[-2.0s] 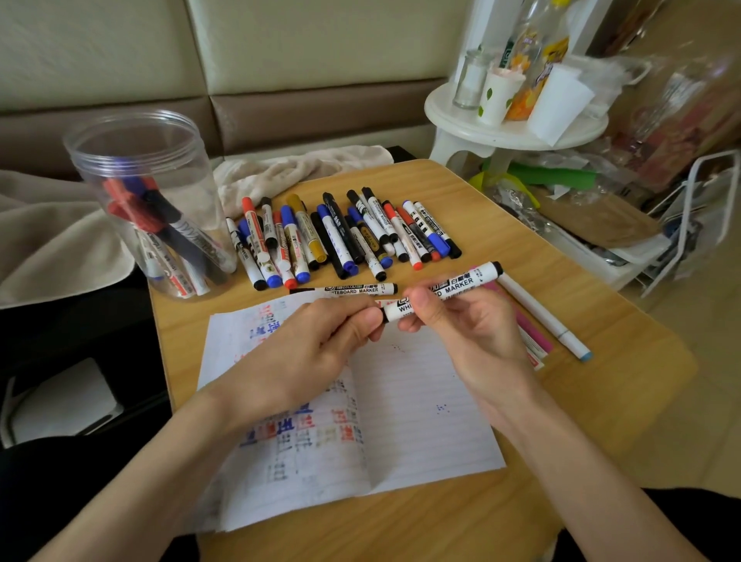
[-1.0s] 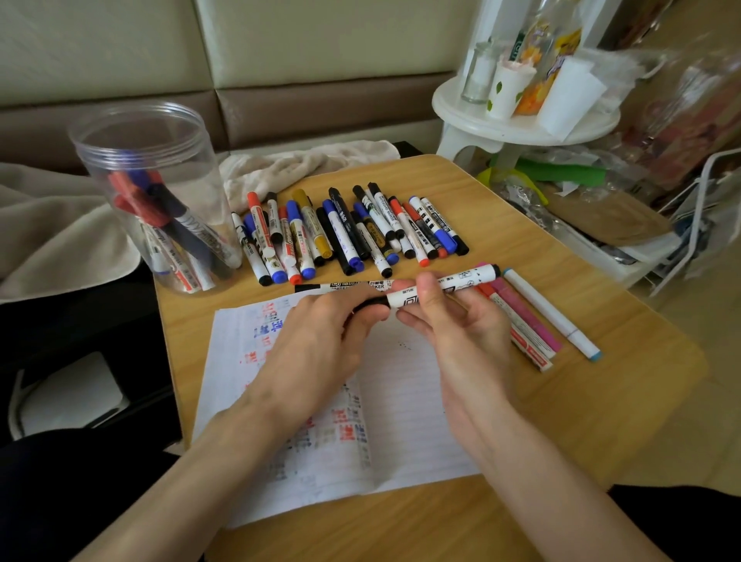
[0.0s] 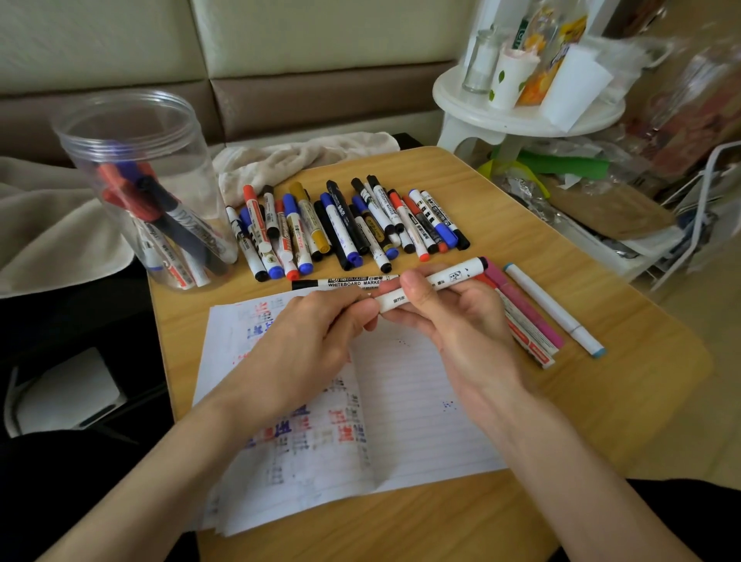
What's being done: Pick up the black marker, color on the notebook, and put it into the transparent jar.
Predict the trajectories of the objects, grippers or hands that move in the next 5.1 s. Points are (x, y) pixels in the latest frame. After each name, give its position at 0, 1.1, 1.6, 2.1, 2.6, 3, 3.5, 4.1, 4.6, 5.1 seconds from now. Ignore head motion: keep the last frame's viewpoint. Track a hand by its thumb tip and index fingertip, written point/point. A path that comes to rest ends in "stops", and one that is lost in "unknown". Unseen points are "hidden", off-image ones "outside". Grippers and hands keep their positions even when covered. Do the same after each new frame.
white whiteboard marker with black cap: (419, 289) (415, 286) (405, 284) (392, 322) (379, 311) (372, 313) (288, 284) (333, 298) (349, 308) (423, 287)
left hand: (374, 300)/(371, 332) (379, 306)/(379, 329) (364, 302)/(374, 293) (383, 304)/(382, 255) (387, 315)/(369, 300) (393, 322)/(372, 345) (314, 275)/(322, 300) (379, 313)/(375, 289) (385, 316)/(383, 297) (377, 336)/(364, 323)
right hand: (410, 278)/(396, 281) (405, 280)/(398, 281) (407, 281)/(393, 273) (390, 284)/(390, 344) (404, 294)/(422, 343) (393, 297)/(423, 345) (463, 266)/(485, 319) (383, 312)/(378, 299) (369, 306)/(371, 293) (437, 252)/(438, 238)

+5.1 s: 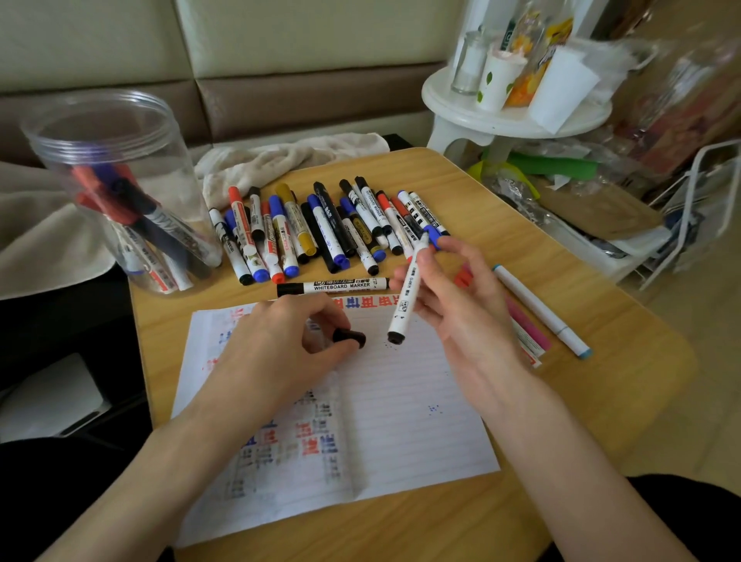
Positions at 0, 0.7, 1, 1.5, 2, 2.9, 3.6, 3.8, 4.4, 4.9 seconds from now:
white whiteboard marker with black cap: (409, 290) (480, 240) (402, 260) (389, 275) (383, 276) (387, 275) (391, 276) (387, 275) stops
left hand: (362, 340)/(349, 327) (359, 372)/(352, 355) (357, 371)/(351, 357) (356, 367)/(343, 364) (354, 369)/(340, 367) (354, 369)/(342, 362) (355, 370)/(340, 366) stops
right hand: (422, 255)/(424, 241) (441, 235)/(437, 247) (367, 267)/(368, 277) (358, 282)/(359, 288) (351, 285)/(351, 290) (354, 288)/(355, 288) (358, 291)/(359, 293) (356, 285)/(355, 288) (349, 290)/(349, 289) (354, 285)/(353, 289)

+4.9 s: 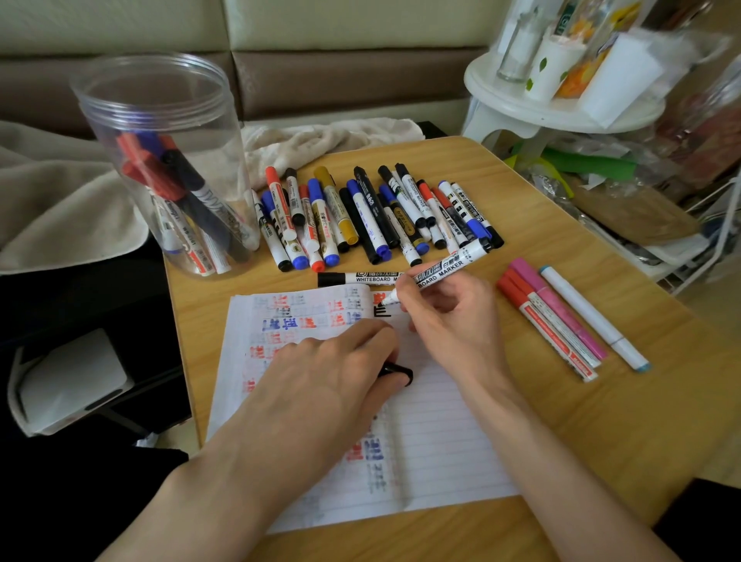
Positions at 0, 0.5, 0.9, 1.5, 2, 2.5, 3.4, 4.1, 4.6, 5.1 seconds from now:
white whiteboard marker with black cap: (435, 273) (440, 270) (442, 272) (491, 271) (510, 284) (460, 298) (420, 294) (407, 295) (394, 274) (251, 69)
left hand: (409, 374)/(388, 366) (412, 370)/(390, 366) (415, 373)/(393, 363) (416, 342)/(413, 319) (447, 336)/(425, 320) (437, 334)/(416, 317) (390, 298)/(392, 280) (366, 294)/(377, 276) (365, 272)/(369, 256) outside
right hand: (401, 279)/(399, 283) (405, 278)/(404, 280) (407, 284)/(407, 288) (460, 275)/(456, 279) (479, 289)/(481, 295) (447, 309)/(441, 319) (464, 304)/(450, 282) (436, 301)/(436, 277) (423, 297)/(419, 266) (347, 340)/(351, 295)

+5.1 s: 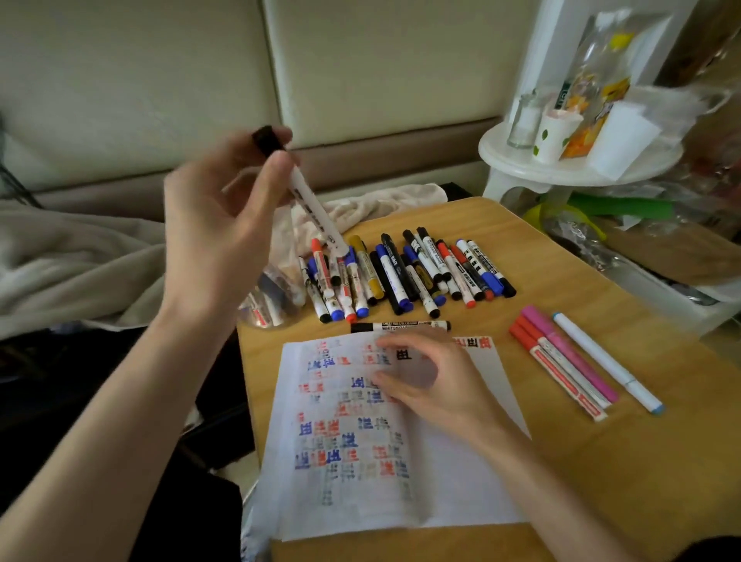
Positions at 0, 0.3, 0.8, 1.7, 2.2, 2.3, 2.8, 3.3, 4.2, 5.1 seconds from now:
white whiteboard marker with black cap: (302, 193) (223, 115) (242, 177) (271, 270) stops
white whiteboard marker with black cap and barcode: (401, 326) (401, 326) (401, 326) (404, 330) (433, 319) (455, 321) (471, 340) (519, 328) (467, 322) (465, 325)
left hand: (284, 157)/(284, 137) (182, 53)/(170, 30) (248, 170)/(251, 151) (383, 343)/(390, 320) (392, 329)/(398, 309) (417, 343)/(422, 326) (431, 353)/(428, 368) (406, 367)/(410, 371) (407, 395)/(418, 378) (406, 396)/(417, 380)
right hand: (373, 380)/(377, 343) (363, 368)/(369, 325) (361, 366)/(368, 325) (430, 336)/(433, 315) (476, 304)/(468, 302) (465, 314)/(453, 323) (457, 334)/(445, 343) (501, 323)/(490, 331) (434, 331)/(435, 333) (432, 335)/(435, 342)

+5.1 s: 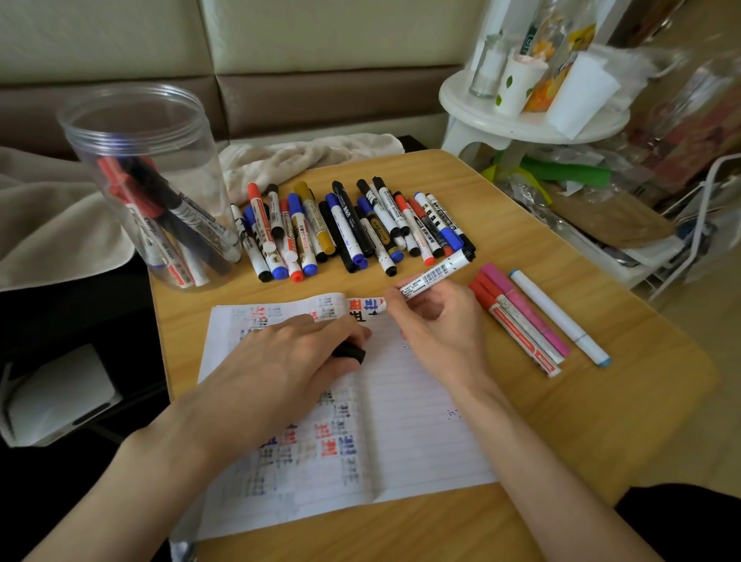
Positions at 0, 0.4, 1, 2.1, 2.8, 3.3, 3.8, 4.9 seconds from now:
white whiteboard marker with black cap and barcode: (424, 280) (421, 281) (420, 282) (422, 283) (428, 280) (426, 281) (440, 274) (383, 309)
left hand: (359, 360)/(371, 341) (360, 361)/(370, 342) (359, 360)/(371, 340) (361, 359)/(371, 342) (360, 359)/(372, 340) (361, 358)/(368, 343) (358, 330)/(360, 316) (339, 312)/(353, 298)
right hand: (388, 292)/(391, 300) (384, 296)/(387, 297) (382, 298)/(383, 301) (384, 297)/(385, 303) (391, 293)/(391, 299) (389, 297)/(390, 300) (401, 288)/(399, 284) (396, 313)/(391, 296)

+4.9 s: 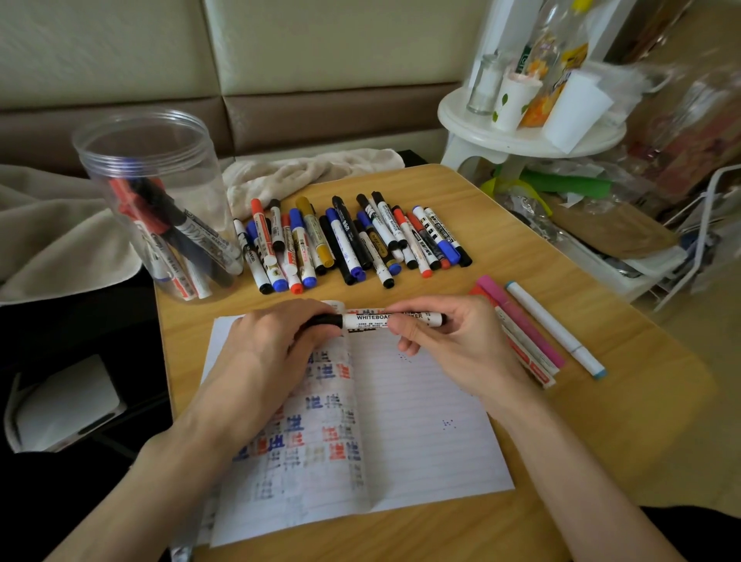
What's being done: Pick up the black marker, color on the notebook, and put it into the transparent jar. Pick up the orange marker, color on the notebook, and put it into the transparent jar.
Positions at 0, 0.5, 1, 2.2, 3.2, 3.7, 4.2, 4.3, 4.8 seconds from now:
white whiteboard marker with black cap and barcode: (380, 321) (376, 321) (361, 292) hidden (210, 208) stops
white marker with orange cap: (412, 241) (412, 241) (412, 241) (412, 241) (412, 241) (412, 241) (441, 239) (423, 252) (442, 303)
left hand: (335, 324)/(349, 310) (326, 323)/(339, 309) (341, 292)/(340, 276) (141, 114)/(147, 154) (337, 286)/(341, 269) (338, 293)/(344, 274) (360, 298)/(356, 266) (374, 302)/(364, 249) (402, 323)/(402, 314)
right hand: (391, 324)/(387, 309) (385, 325)/(383, 312) (376, 328)/(385, 282) (328, 322)/(330, 296) (407, 292)/(417, 267) (422, 267)/(436, 269) (473, 245)/(485, 242) (477, 251)/(483, 249) (436, 294)/(428, 301)

